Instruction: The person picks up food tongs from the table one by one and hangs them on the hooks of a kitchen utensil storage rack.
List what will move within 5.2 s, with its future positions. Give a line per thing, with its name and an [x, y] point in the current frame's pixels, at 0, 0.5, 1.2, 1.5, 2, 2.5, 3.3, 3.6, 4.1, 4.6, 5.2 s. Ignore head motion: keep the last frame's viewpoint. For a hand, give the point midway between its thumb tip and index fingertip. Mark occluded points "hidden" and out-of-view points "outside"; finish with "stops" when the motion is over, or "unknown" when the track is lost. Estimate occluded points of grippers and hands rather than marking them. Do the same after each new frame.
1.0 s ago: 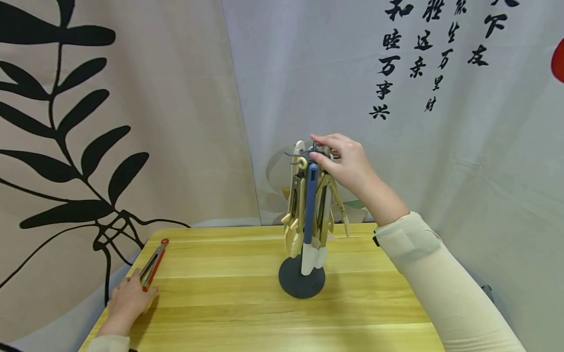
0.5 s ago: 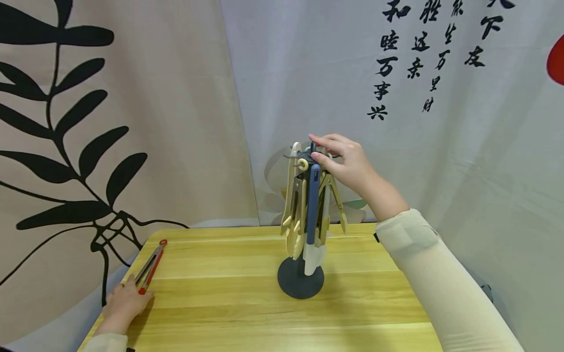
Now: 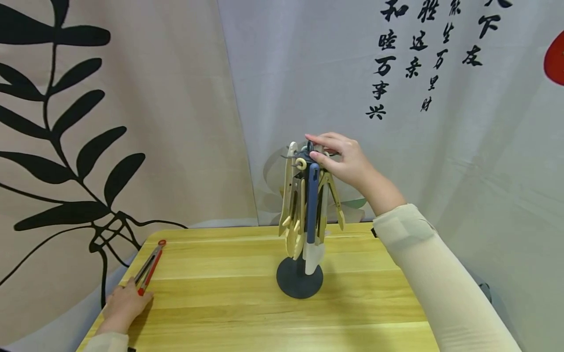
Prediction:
red and steel food tongs: [149, 269] [148, 270] [145, 272] [142, 268] [143, 257] [152, 244] [166, 232] [172, 228] [182, 220] [191, 214] [206, 209]
left hand: [138, 286] [135, 287] [134, 288] [131, 284] [134, 273] [145, 261] [160, 252] [167, 248] [177, 241] [186, 237] [202, 231]

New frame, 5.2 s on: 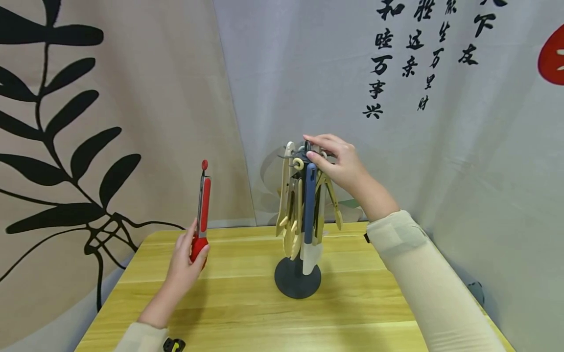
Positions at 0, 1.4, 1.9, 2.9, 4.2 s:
red and steel food tongs: [203, 210] [238, 200] [247, 199] [261, 200] [266, 203]
left hand: [198, 232] [230, 223] [239, 223] [249, 224] [259, 224]

